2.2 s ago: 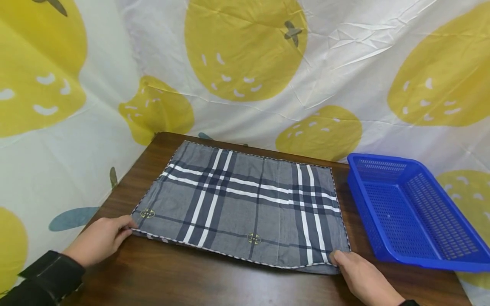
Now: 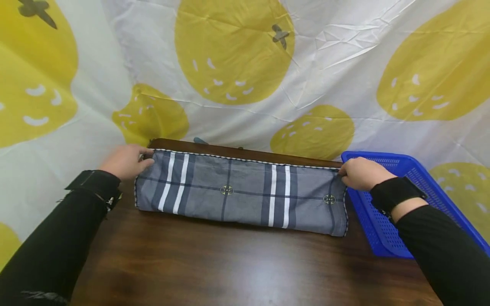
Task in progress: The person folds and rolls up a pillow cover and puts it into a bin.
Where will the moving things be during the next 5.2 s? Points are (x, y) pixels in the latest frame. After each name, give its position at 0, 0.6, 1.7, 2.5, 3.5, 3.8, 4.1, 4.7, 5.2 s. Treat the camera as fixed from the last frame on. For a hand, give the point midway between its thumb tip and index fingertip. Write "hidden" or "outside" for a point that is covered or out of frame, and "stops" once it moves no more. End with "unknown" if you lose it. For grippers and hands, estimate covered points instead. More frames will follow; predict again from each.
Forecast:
gray plaid pillow cover: (240, 191) (242, 190) (242, 192) (241, 193) (239, 192) (235, 191) (233, 189) (230, 189) (227, 189)
left hand: (157, 157) (170, 156) (196, 216) (161, 206) (157, 197) (155, 189) (155, 183) (153, 179) (157, 179)
right hand: (331, 177) (324, 181) (276, 234) (310, 233) (309, 235) (304, 237) (300, 239) (295, 243) (292, 247)

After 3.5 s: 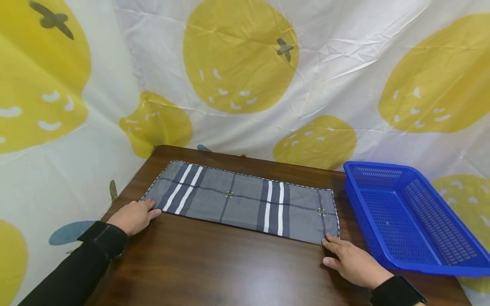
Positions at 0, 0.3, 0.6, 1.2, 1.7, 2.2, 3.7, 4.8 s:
gray plaid pillow cover: (241, 200) (238, 199) (235, 198) (232, 197) (229, 197) (229, 197) (223, 202) (223, 201)
left hand: (159, 204) (157, 196) (157, 191) (155, 186) (159, 186) (188, 194) (280, 262) (288, 256)
right hand: (313, 245) (307, 247) (303, 249) (298, 253) (295, 257) (301, 238) (296, 219) (291, 238)

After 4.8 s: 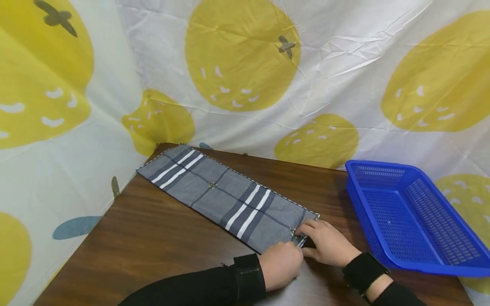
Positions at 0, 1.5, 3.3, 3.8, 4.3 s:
gray plaid pillow cover: (224, 199) (230, 208) stops
left hand: (288, 255) (273, 276) (274, 276) unknown
right hand: (291, 236) (302, 230) (301, 234) (301, 230) (298, 224)

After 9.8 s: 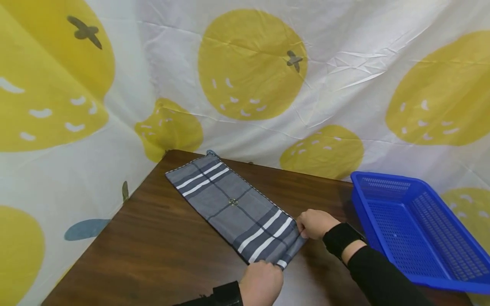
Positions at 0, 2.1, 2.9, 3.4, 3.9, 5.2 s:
left hand: (267, 272) (271, 279) (270, 281) (273, 282) (266, 274) (264, 269)

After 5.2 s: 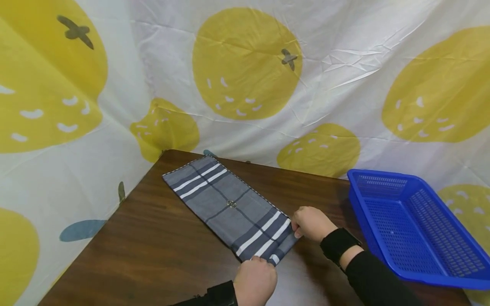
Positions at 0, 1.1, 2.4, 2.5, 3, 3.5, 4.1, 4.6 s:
left hand: (261, 268) (259, 265) (259, 263) (258, 261) (256, 259) (255, 262) (255, 267) (259, 273)
right hand: (289, 227) (288, 225) (290, 226) (290, 226) (289, 227) (292, 238) (292, 234) (290, 230)

